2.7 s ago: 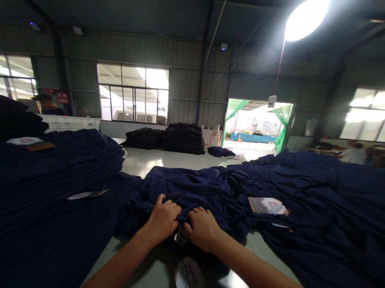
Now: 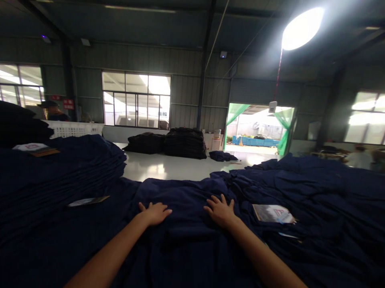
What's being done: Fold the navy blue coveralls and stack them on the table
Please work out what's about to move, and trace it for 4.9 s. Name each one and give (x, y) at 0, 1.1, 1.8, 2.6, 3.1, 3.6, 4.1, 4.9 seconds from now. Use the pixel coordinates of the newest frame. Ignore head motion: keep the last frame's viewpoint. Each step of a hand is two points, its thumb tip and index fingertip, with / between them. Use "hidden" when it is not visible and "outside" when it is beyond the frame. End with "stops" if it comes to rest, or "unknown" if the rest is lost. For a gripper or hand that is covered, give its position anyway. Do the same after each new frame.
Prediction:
navy blue coverall with tag: (185, 228) (183, 233) (190, 212) (175, 237) (180, 233) (178, 233) (180, 229) (182, 232)
left hand: (172, 211)/(170, 207) outside/(178, 250) (168, 215)/(168, 221) unknown
right hand: (205, 206)/(206, 201) (206, 263)/(197, 224) (221, 238)/(206, 220) (206, 204)/(201, 204) (203, 199)/(200, 199) (206, 206)/(202, 202) (211, 190)/(208, 191) (225, 200)/(218, 199)

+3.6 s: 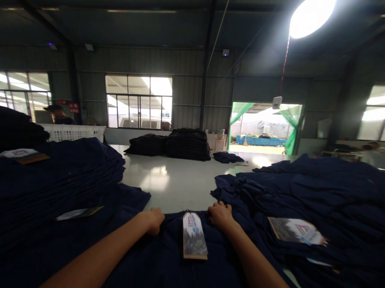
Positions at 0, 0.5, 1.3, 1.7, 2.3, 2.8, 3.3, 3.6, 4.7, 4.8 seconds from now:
navy blue coverall with tag: (180, 252) (183, 248) (184, 253) (185, 248) (178, 247) (178, 261) (175, 281) (170, 277) outside outside
left hand: (153, 234)/(161, 226) (159, 216)/(164, 213) unknown
right hand: (212, 218)/(208, 213) (217, 200)/(214, 200) (235, 213)/(227, 211) (236, 205)/(231, 206) (192, 219)/(195, 206) (192, 225)/(195, 209) unknown

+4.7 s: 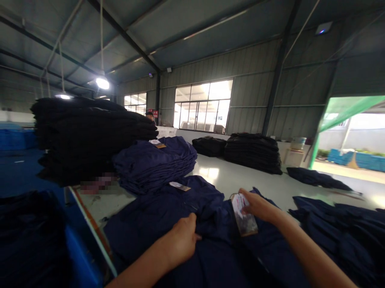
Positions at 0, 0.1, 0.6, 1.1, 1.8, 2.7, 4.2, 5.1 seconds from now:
navy blue coverall with tag: (232, 248) (221, 241) (174, 218) (172, 220) (170, 224) (175, 219) (176, 198) (176, 198)
navy blue coverall with tag: (343, 236) (343, 236) (343, 236) (343, 236) (343, 236) (343, 236) (343, 236) outside
left hand: (195, 236)/(198, 228) (190, 224)/(190, 219) (155, 186)/(151, 188) (139, 205)/(138, 195) (171, 246)/(168, 217) (166, 210)/(156, 197) outside/(342, 280) outside
right hand: (247, 210)/(240, 200) (236, 198)/(231, 190) (192, 171)/(189, 157) (176, 184)/(175, 170) (203, 187)/(203, 185) (172, 197)/(174, 189) (360, 283)/(343, 256) outside

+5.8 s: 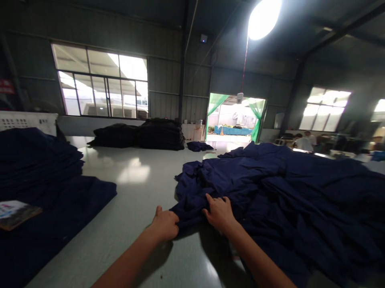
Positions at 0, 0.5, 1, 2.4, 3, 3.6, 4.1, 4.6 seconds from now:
navy blue coverall with tag: (232, 200) (219, 212) (209, 229) (146, 239) (156, 216) (155, 208) (162, 224) (152, 230)
left hand: (173, 230)/(175, 234) (178, 215)/(181, 199) unknown
right hand: (204, 209)/(207, 195) (199, 204)/(198, 198) (200, 202)/(206, 201) (114, 246)/(111, 230) (159, 206)/(160, 198) (160, 194)/(161, 186) (190, 213)/(189, 203) (153, 209)/(162, 198)

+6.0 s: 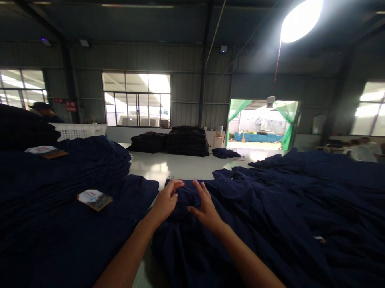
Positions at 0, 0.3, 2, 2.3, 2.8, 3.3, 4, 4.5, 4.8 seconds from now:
navy blue coverall with tag: (214, 228) (213, 230) (206, 229) (206, 230) (200, 233) (203, 233) (209, 246) (212, 236) (206, 226)
left hand: (177, 197)/(183, 182) (176, 210)/(175, 190) (165, 238)/(164, 233) (168, 246)/(171, 229) (185, 259)/(185, 213) (202, 255)/(194, 222) (211, 282)/(205, 236) unknown
right hand: (189, 206)/(194, 181) (184, 220)/(185, 193) (238, 213)/(236, 212) (229, 223)/(227, 208) (217, 234)/(214, 207) (217, 221)/(221, 202) (232, 236)/(233, 219) (227, 218)/(222, 206) (261, 202)/(254, 188)

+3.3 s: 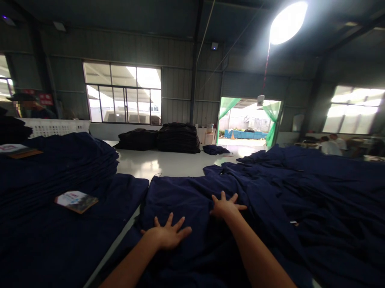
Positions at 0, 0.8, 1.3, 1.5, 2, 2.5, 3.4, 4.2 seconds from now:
navy blue coverall with tag: (192, 228) (199, 239) (201, 229) (195, 221) (197, 224) (198, 229) (193, 225) (191, 228)
left hand: (192, 248)/(184, 218) (199, 272)/(195, 230) unknown
right hand: (206, 215)/(210, 197) (220, 228)/(221, 212) (215, 212)/(211, 201) (247, 195)/(241, 182) (253, 191)/(250, 185) (218, 201)/(207, 198) (232, 205)/(223, 201) (205, 208)/(205, 199)

